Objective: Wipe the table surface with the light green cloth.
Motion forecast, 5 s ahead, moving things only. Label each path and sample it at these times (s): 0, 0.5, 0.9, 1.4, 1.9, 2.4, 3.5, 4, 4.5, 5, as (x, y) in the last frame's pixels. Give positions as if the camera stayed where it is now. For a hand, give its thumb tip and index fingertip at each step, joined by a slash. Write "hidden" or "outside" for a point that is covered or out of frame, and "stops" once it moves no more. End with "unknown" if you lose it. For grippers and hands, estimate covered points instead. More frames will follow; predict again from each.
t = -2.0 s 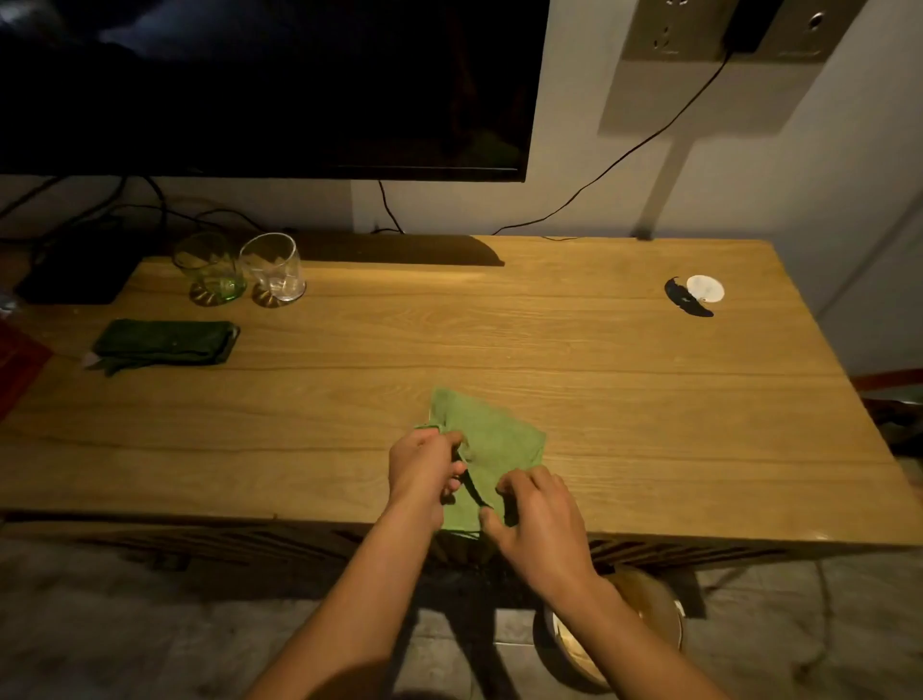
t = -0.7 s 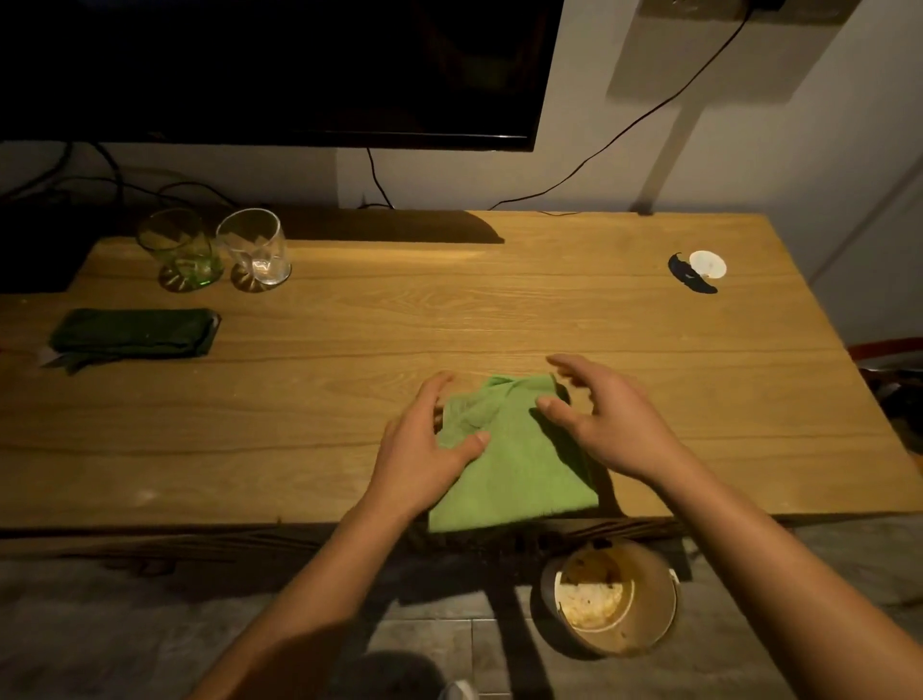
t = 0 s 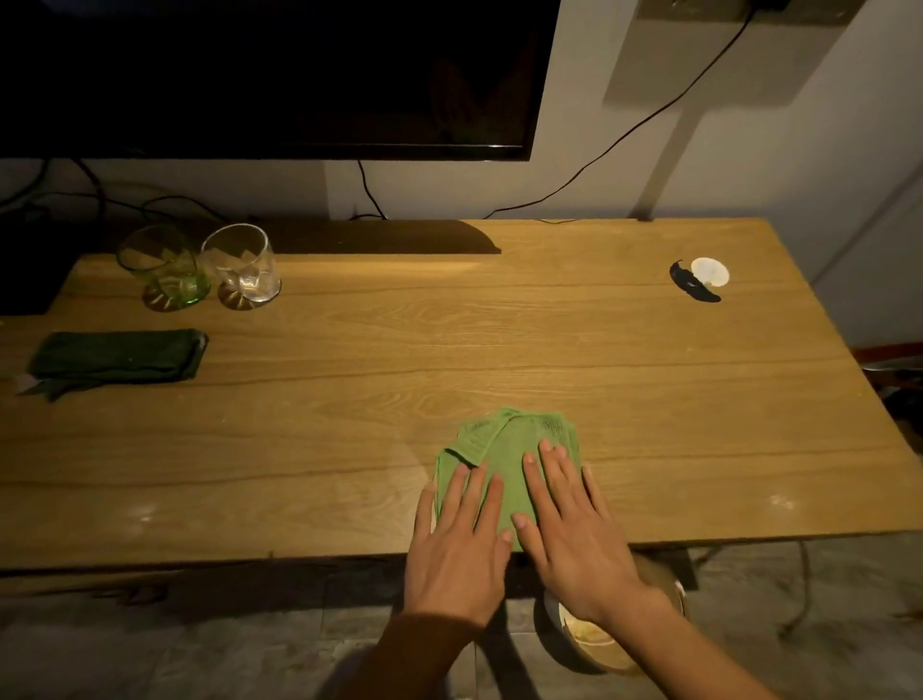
light green cloth: (509, 473) (510, 442) (511, 372) (513, 269) (517, 232) (552, 334) (585, 309) (567, 232) (592, 289) (664, 471)
left hand: (509, 521)/(497, 464) (517, 478)/(505, 423) (511, 392)/(504, 351) (516, 280)/(506, 251) (519, 239)/(511, 215) (557, 354)/(544, 320) (591, 323)/(576, 292) (570, 238)/(559, 217) (595, 304)/(583, 275) (671, 500)/(650, 448)
right hand: (521, 512)/(534, 457) (523, 473)/(528, 421) (519, 391)/(523, 351) (520, 282)/(519, 253) (524, 238)/(522, 214) (565, 350)/(563, 314) (595, 324)/(592, 290) (577, 238)/(573, 215) (602, 303)/(599, 272) (675, 496)/(670, 442)

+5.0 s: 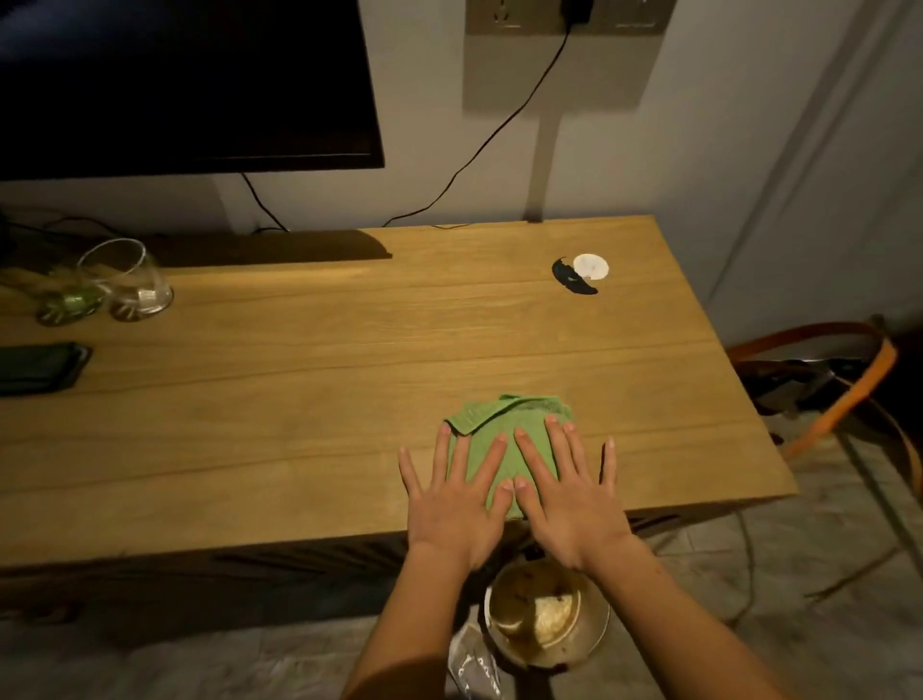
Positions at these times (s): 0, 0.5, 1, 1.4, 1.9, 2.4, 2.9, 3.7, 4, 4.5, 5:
light green cloth: (511, 452) (518, 443) (514, 323) (503, 252) (500, 234) (548, 364) (597, 457) (568, 245) (570, 232) (601, 327) (688, 461)
left hand: (511, 479)/(500, 431) (522, 467)/(511, 421) (515, 339)/(506, 307) (503, 263)/(497, 238) (500, 246)/(495, 224) (547, 386)/(538, 349) (607, 482)/(588, 436) (569, 252)/(564, 230) (570, 240)/(565, 218) (606, 346)/(595, 314) (701, 494)/(677, 444)
right hand: (518, 476)/(522, 425) (528, 465)/(529, 416) (522, 337)/(522, 304) (510, 263)/(511, 237) (505, 245)/(507, 221) (557, 383)/(555, 344) (603, 487)/(600, 442) (573, 253)/(576, 229) (573, 240)/(575, 218) (610, 342)/(607, 308) (700, 484)/(694, 433)

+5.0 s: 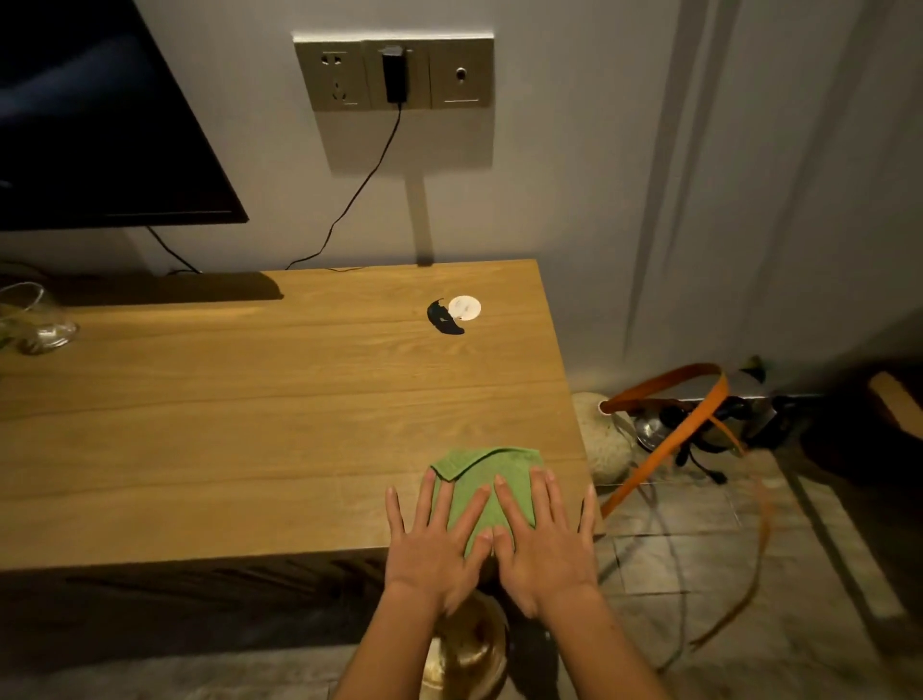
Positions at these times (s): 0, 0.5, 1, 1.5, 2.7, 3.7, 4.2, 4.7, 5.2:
light green cloth: (489, 498) (512, 358) (507, 272) (523, 335) (338, 523) (56, 531) outside outside outside
left hand: (492, 530)/(484, 481) (511, 372)/(506, 342) (508, 280)/(504, 261) (522, 348)/(517, 321) (335, 551)/(334, 503) (23, 616)/(32, 517) outside outside outside
right hand: (494, 521)/(502, 470) (518, 372)/(520, 340) (513, 281)/(514, 261) (528, 347)/(529, 320) (344, 553)/(352, 491) (59, 646)/(95, 528) outside outside outside

